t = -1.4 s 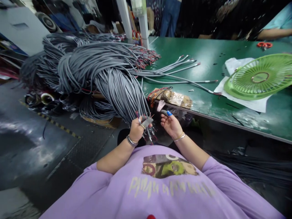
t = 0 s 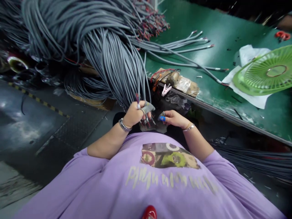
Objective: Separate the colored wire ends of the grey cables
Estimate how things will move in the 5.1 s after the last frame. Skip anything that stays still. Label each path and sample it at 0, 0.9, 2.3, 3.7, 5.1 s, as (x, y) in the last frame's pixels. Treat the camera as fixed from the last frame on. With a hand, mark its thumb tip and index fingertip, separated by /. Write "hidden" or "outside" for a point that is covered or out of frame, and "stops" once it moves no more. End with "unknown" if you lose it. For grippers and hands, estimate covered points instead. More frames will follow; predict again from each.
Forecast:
grey cable with colored wire ends: (139, 107) (160, 111) (154, 106) stops
left hand: (154, 106)/(151, 112) (163, 114)/(159, 118) (159, 105)/(157, 110) (159, 108)/(155, 110) (153, 105)/(151, 109)
right hand: (159, 118)/(160, 120) (163, 108)/(166, 109) (160, 103)/(162, 105) (156, 103)/(158, 104) (161, 102)/(161, 106)

